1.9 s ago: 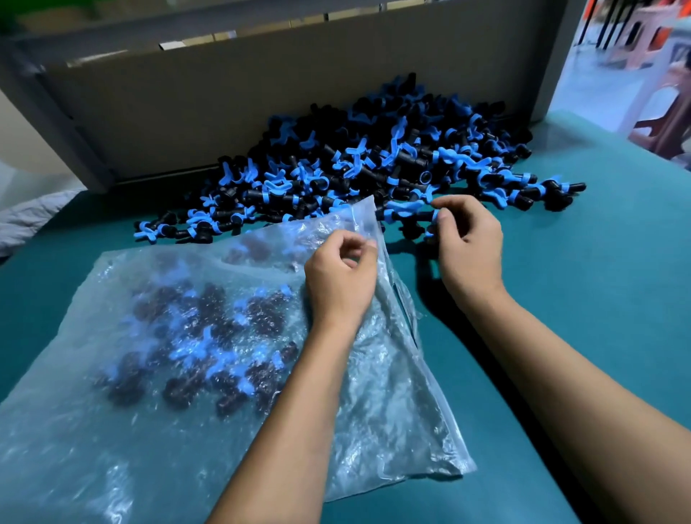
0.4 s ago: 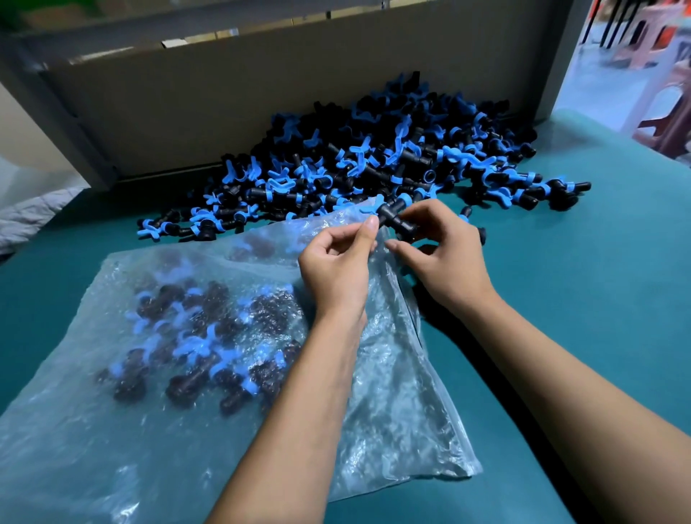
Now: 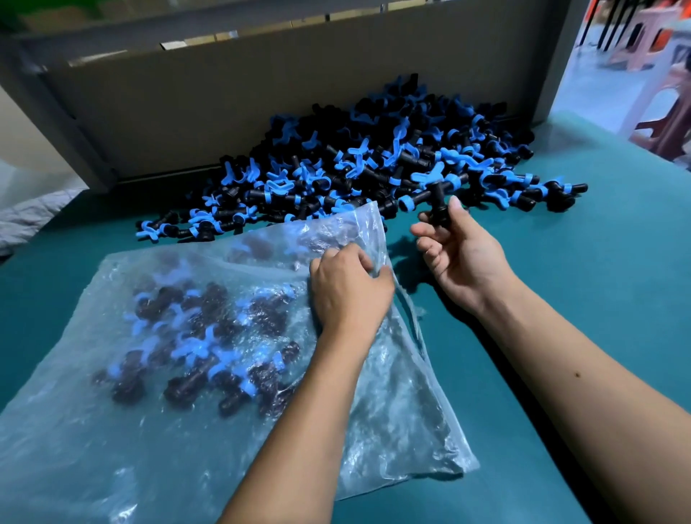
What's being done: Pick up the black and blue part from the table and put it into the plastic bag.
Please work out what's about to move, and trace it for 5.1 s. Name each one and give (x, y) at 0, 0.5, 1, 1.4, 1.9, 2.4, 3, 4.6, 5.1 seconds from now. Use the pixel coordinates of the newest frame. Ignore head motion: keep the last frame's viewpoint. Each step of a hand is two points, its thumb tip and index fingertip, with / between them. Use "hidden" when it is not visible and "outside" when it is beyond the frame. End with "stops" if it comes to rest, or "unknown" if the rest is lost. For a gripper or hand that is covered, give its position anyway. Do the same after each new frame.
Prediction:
black and blue valve part: (434, 191) (362, 260) hidden hidden hidden hidden hidden hidden hidden
black and blue valve part: (457, 233) (457, 233) (457, 233) (443, 233) (398, 230) (385, 235) (383, 236) (370, 239) hidden
left hand: (382, 262)/(370, 269) (319, 211)/(317, 237) (336, 191)/(333, 218) (375, 243)/(370, 261) (373, 237)/(372, 227) (369, 238)/(366, 230) (373, 243)/(365, 233) (331, 218)/(337, 232) (321, 193)/(324, 209)
right hand: (450, 200)/(424, 220) (363, 278)/(355, 257) (344, 285)/(342, 289) (432, 248)/(448, 226) (431, 205)/(398, 229) (397, 223)/(392, 236) (393, 233)/(400, 219) (383, 254)/(381, 238) (344, 264)/(354, 263)

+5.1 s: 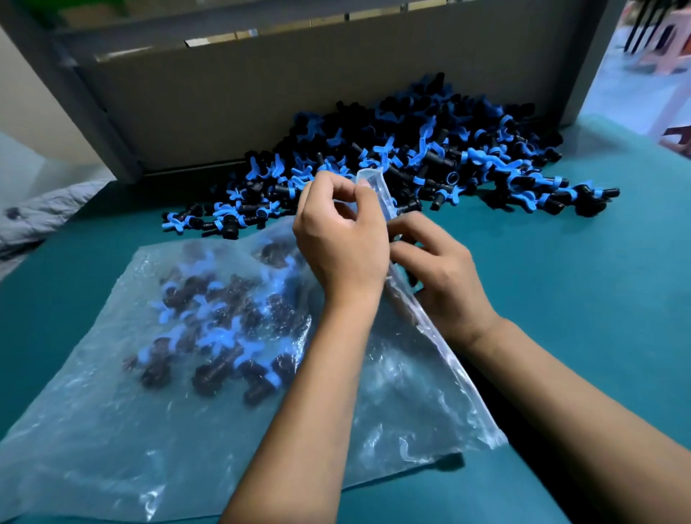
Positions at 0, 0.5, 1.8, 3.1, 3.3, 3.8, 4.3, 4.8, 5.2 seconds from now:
black and blue valve part: hidden hidden (434, 231) (419, 236) (422, 231) (413, 217) (458, 205) hidden hidden
left hand: (352, 189)/(355, 205) (391, 210)/(389, 227) (416, 232)/(409, 230) (408, 238)/(384, 222) (401, 236)/(385, 225) (405, 218)/(394, 224) (396, 260)/(392, 256) (373, 203)/(378, 200) (383, 207)/(385, 206)
right hand: (373, 260)/(382, 260) (416, 238)/(405, 234) (452, 205)/(447, 227) (431, 226)/(432, 228) (435, 224)/(434, 227) (414, 240)/(426, 229) (467, 214)/(460, 208) (385, 265)/(382, 251) (379, 273)/(380, 280)

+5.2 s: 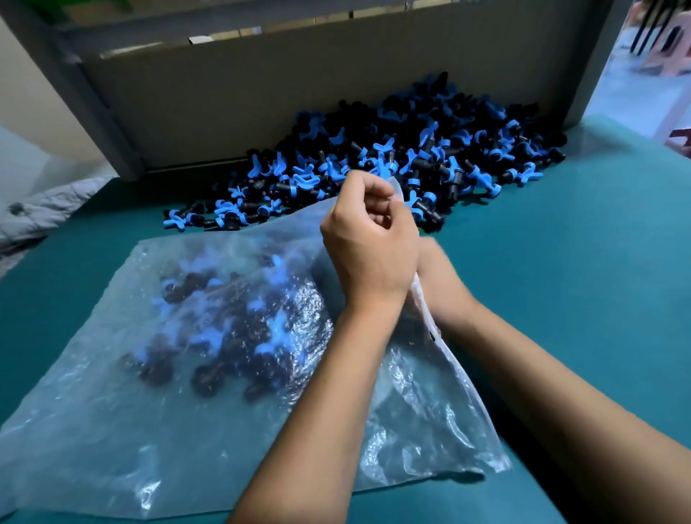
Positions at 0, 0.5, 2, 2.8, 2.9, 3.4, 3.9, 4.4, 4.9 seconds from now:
black and blue valve part: hidden (435, 218) (419, 221) (404, 227) (404, 230) (401, 228) (417, 234) (422, 230) (448, 211)
left hand: (384, 206)/(387, 205) (393, 256)/(396, 253) (411, 233)/(399, 226) (403, 237)/(388, 239) (406, 236)/(392, 235) (410, 241)/(392, 223) (407, 245)/(400, 233) (393, 237)/(386, 230) (397, 214)/(403, 236)
right hand: (380, 272)/(381, 279) (430, 234)/(432, 208) (434, 226)/(426, 226) (409, 257)/(424, 246) (407, 260)/(422, 248) (425, 235)/(414, 245) (439, 228)/(437, 228) (455, 224)/(456, 221) (455, 217)/(445, 225)

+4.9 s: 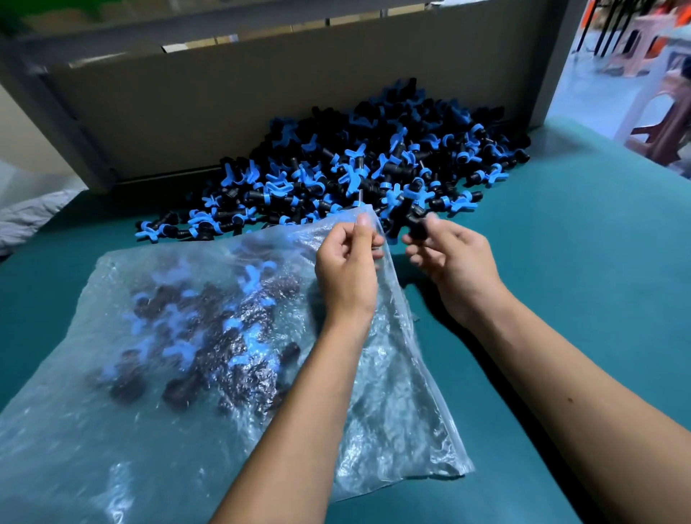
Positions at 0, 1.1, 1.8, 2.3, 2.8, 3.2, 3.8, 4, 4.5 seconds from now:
black and blue valve part: hidden (404, 206) (404, 206) (414, 219) (396, 228) (399, 236) (395, 234) (394, 239) (380, 218)
left hand: (365, 219)/(373, 240) (348, 207)/(350, 210) (348, 209)/(349, 215) (370, 270)/(374, 264) (388, 242)/(388, 238) (390, 247)/(381, 237) (375, 245)/(375, 239) (382, 247)/(381, 241) (364, 228)/(362, 237)
right hand: (423, 220)/(414, 228) (359, 266)/(356, 250) (361, 269)/(356, 276) (411, 236)/(407, 227) (410, 234)/(411, 240) (409, 233)/(403, 237) (418, 227)/(412, 231) (403, 238)/(400, 244) (385, 252)/(402, 231)

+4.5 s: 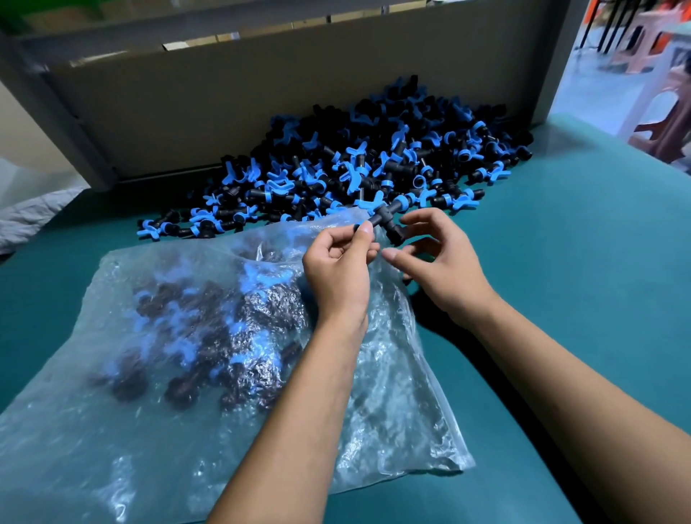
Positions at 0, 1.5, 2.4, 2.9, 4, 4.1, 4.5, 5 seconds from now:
black and blue valve part: hidden hidden (397, 227) (400, 239) (408, 231) (405, 227) (412, 205) (440, 195)
left hand: (365, 226)/(363, 235) (357, 215)/(357, 209) (353, 258)/(357, 253) (397, 241)/(386, 224) (386, 244)/(378, 233) (387, 237)/(379, 235) (388, 218)/(386, 238) (360, 268)/(364, 254)
right hand: (387, 250)/(404, 229) (360, 264)/(350, 260) (417, 238)/(418, 239) (429, 219)/(421, 229) (434, 222)/(445, 213) (432, 223)/(443, 214) (424, 225)/(421, 225) (446, 219)/(445, 206)

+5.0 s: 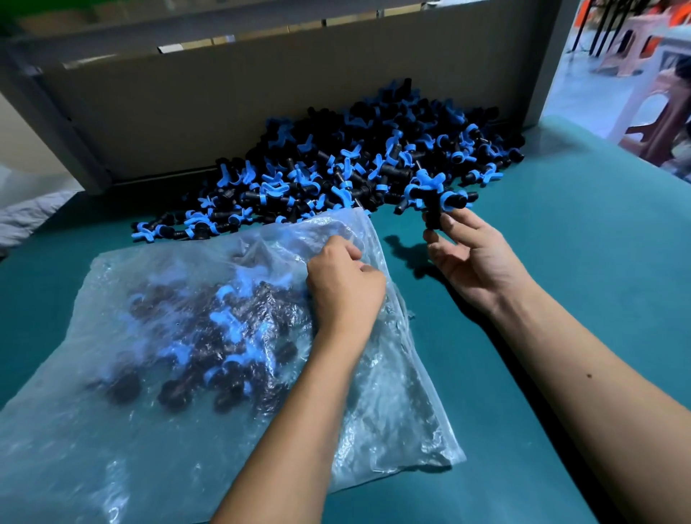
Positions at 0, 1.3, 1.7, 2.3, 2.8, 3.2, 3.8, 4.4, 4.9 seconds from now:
clear plastic zip bag: (227, 363) (227, 363) (220, 365) (217, 370) stops
black and blue valve part: (433, 197) (383, 248) hidden hidden hidden hidden hidden hidden hidden
black and blue valve part: (454, 201) (454, 201) (454, 201) (455, 200) (425, 229) (398, 259) (389, 248) (385, 242) (388, 229)
left hand: (354, 270)/(358, 256) (337, 218)/(341, 237) (345, 190)/(345, 216) (357, 231)/(352, 254) (370, 251)/(362, 272) (397, 247)/(396, 250) (377, 254)/(370, 246) (368, 251)/(361, 242) (373, 224)/(367, 236)
right hand: (439, 221)/(438, 208) (399, 265)/(398, 245) unknown

